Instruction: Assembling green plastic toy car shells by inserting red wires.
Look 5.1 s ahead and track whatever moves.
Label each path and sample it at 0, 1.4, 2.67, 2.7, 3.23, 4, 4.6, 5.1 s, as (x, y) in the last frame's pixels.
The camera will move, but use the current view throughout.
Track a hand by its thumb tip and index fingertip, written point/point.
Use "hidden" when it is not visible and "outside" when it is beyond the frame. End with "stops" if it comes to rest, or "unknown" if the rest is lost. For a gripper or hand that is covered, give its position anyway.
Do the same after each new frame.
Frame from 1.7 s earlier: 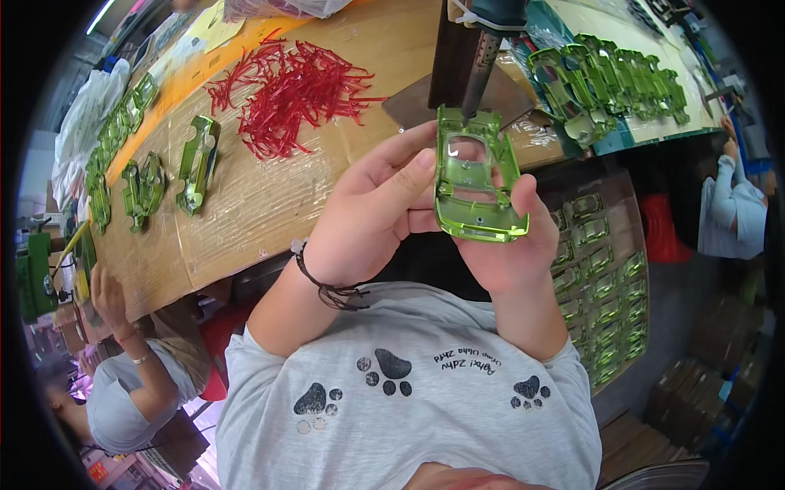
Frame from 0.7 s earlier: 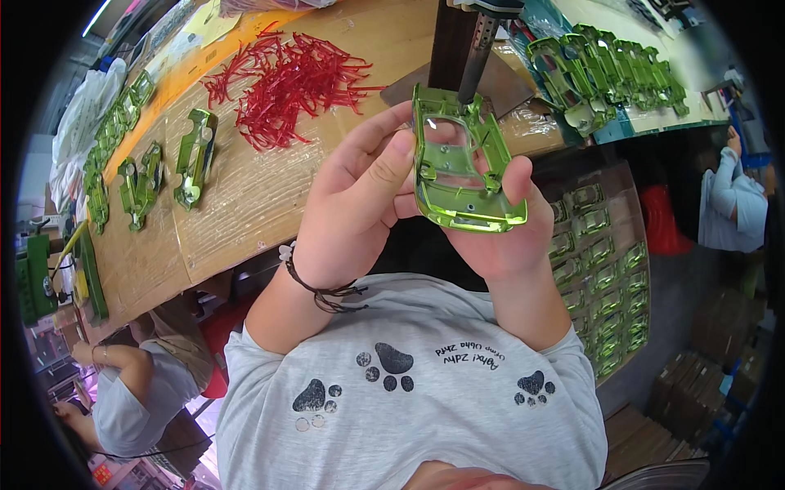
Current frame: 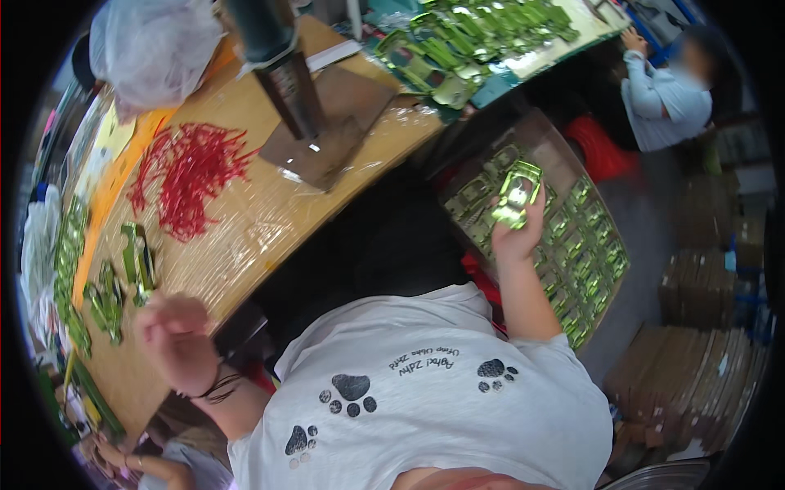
green toy car shell: (110, 294) (129, 268) (152, 336) (152, 336) (235, 350) (215, 323) (223, 316) (221, 312)
thin red plastic strip: hidden hidden (209, 269) (210, 267) (214, 297) (232, 345) (229, 323) (226, 314)
left hand: (158, 331)/(158, 318) (139, 292)/(108, 278) (170, 348)/(138, 354) (169, 349)/(136, 355) (258, 348)/(190, 322) (181, 338)/(202, 288) (188, 324)/(229, 285) (184, 321)/(229, 282)
right hand: (534, 204)/(533, 177) (402, 259)/(393, 260) (229, 264)/(216, 263) (230, 263)/(215, 261) (228, 290)/(212, 291) (254, 339)/(230, 355) (256, 319)/(230, 335) (254, 312)/(226, 325)

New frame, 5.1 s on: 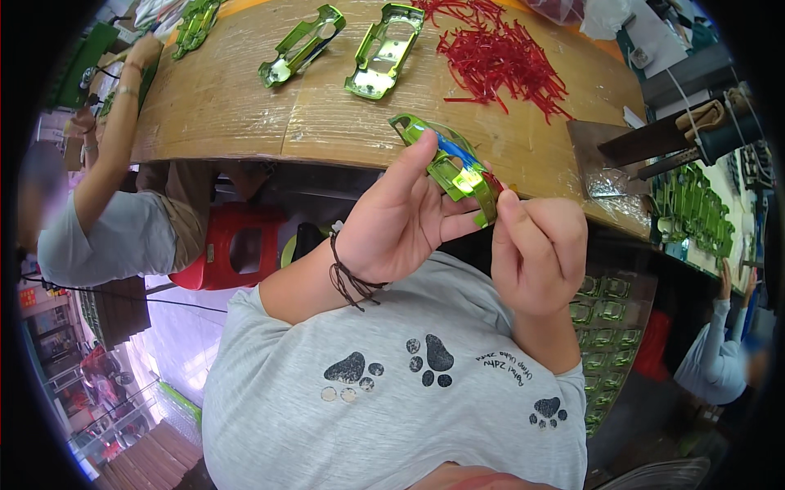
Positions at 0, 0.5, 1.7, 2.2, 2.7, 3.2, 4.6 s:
green toy car shell: (449, 167) (444, 165) (502, 277) (522, 276) (586, 222) (612, 223) (622, 217)
left hand: (414, 130)/(486, 159) (419, 127)/(485, 158) (501, 231)/(512, 276) (500, 215)/(477, 305) (555, 284)/(560, 215) (581, 278)/(595, 206) (559, 257)/(597, 196)
right hand: (503, 207)/(507, 194) (499, 213)/(501, 196) (482, 313)/(507, 333) (493, 302)/(555, 281) (625, 239)/(618, 213) (649, 232)/(614, 193) (656, 211)/(618, 171)

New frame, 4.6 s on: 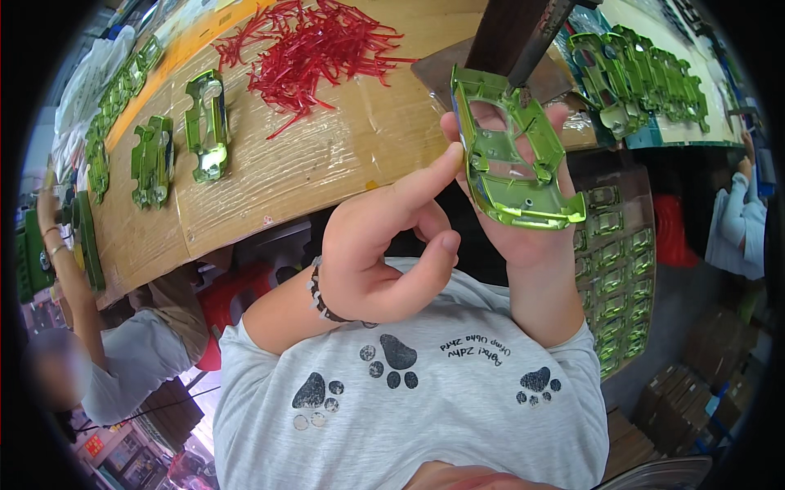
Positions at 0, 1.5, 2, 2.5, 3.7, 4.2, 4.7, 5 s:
green toy car shell: (513, 149) (598, 243) hidden hidden hidden hidden hidden hidden
green toy car shell: (207, 125) (207, 125) (207, 125) (207, 125) (233, 163) (312, 204) (337, 242) (339, 249)
thin red plastic strip: hidden hidden hidden hidden (316, 104) (322, 147) (344, 221) (345, 224)
left hand: (443, 242)/(452, 147) (202, 163)/(211, 135) (145, 187)/(149, 163) (178, 160)/(151, 157) (269, 195)/(246, 198) (312, 231)/(275, 175) (344, 256)/(339, 199) (343, 260)/(328, 205)
right hand: (572, 111)/(480, 91) (613, 249)/(604, 233) (631, 223)/(624, 216) (538, 292)/(497, 251) (331, 112)/(340, 106) (332, 152)/(323, 140) (376, 225)/(344, 217) (383, 229)/(350, 221)

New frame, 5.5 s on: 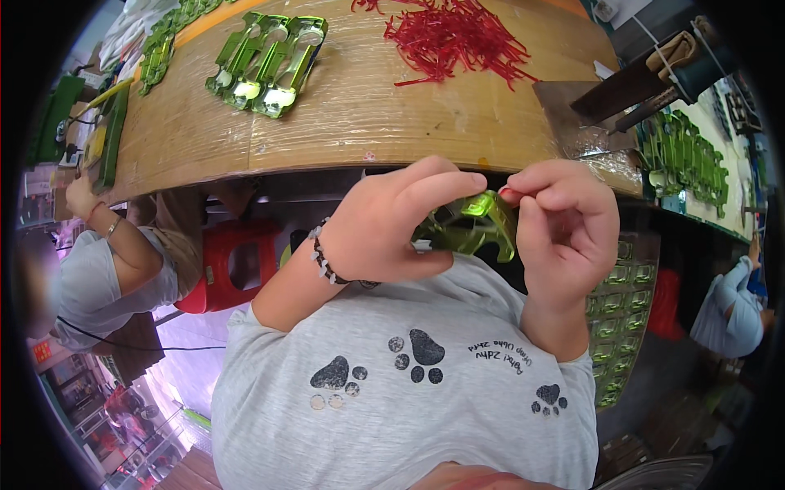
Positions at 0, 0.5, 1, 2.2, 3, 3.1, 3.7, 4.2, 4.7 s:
green toy car shell: (466, 224) (463, 235) (466, 227) (510, 218) (584, 212) (594, 202) (628, 191) (607, 175) (615, 179)
left hand: (440, 247)/(483, 184) (443, 274)/(487, 183) (443, 273)/(491, 180) (504, 266)/(517, 170) (566, 187)/(574, 165) (575, 173)/(584, 157) (625, 144)/(608, 142) (587, 127)/(577, 127) (594, 135)/(573, 120)
right hand: (516, 199)/(537, 187) (512, 218)/(528, 218) (518, 207)/(532, 208) (475, 287)/(551, 181) (616, 241)/(600, 173) (631, 227)/(600, 164) (679, 215)/(614, 148) (654, 189)/(590, 138) (664, 204)/(589, 130)

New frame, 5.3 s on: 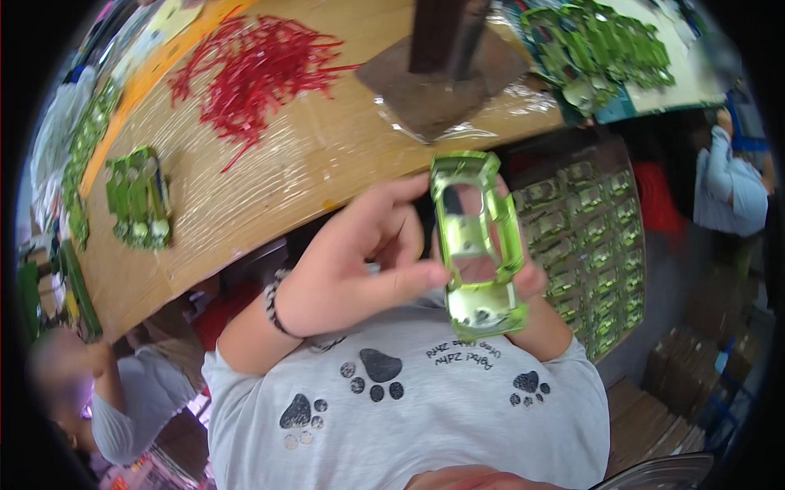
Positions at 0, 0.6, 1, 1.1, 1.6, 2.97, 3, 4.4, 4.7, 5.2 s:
green toy car shell: (478, 243) (602, 193) hidden hidden hidden hidden hidden hidden hidden hidden
green toy car shell: (152, 197) (152, 197) (152, 197) (152, 197) (175, 194) (404, 289) (404, 289) (405, 287) (396, 294) (393, 287)
thin red plastic strip: hidden hidden hidden hidden hidden (421, 261) (422, 259) (466, 245) (449, 288) (432, 297)
left hand: (433, 276)/(430, 189) (221, 264)/(228, 208) (174, 243)/(149, 217) (170, 223)/(131, 207) (198, 226)/(182, 208) (384, 295)/(405, 244) (385, 295)/(407, 245) (395, 300)/(415, 243) (402, 320)/(408, 248) (401, 319)/(395, 239)
right hand: (533, 273)/(470, 160) (608, 192)/(601, 180) (591, 166)/(588, 161) (576, 171)/(579, 162) (360, 157)/(347, 137) (438, 254)/(432, 254) (440, 255)/(435, 253) (470, 247)/(481, 238) (439, 286)/(438, 284) (429, 277)/(418, 276)

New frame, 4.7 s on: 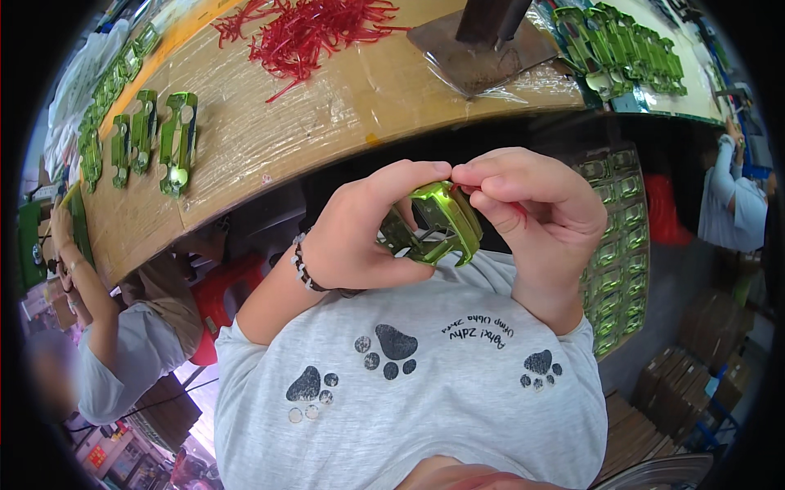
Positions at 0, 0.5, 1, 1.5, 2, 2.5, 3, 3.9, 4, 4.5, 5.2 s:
green toy car shell: (429, 224) (426, 219) (423, 210) (424, 200) (419, 189) (414, 194) (412, 196) (417, 209) (418, 210) (418, 209) (429, 190)
thin red plastic strip: (493, 200) (473, 214) (468, 191) (462, 178) (450, 163) (453, 174) (452, 177) (458, 195) (460, 197) (459, 193) hidden
left hand: (428, 262)/(449, 173) (426, 263)/(437, 166) (425, 264)/(433, 152) (425, 260)/(433, 144) (427, 252)/(424, 141) (424, 248)/(430, 146) (416, 242)/(429, 146) (418, 256)/(438, 164) (419, 259)/(438, 163) (419, 265)/(436, 160) (447, 234)/(451, 141)
right hand: (480, 203)/(485, 187) (469, 199)/(464, 186) (464, 224)/(469, 182) (468, 213)/(470, 185) (438, 220)/(457, 152) (459, 217)/(486, 157) (457, 217)/(470, 171) (473, 220)/(476, 164) (474, 214)/(478, 163) (478, 208)/(502, 163) (407, 265)/(462, 137)

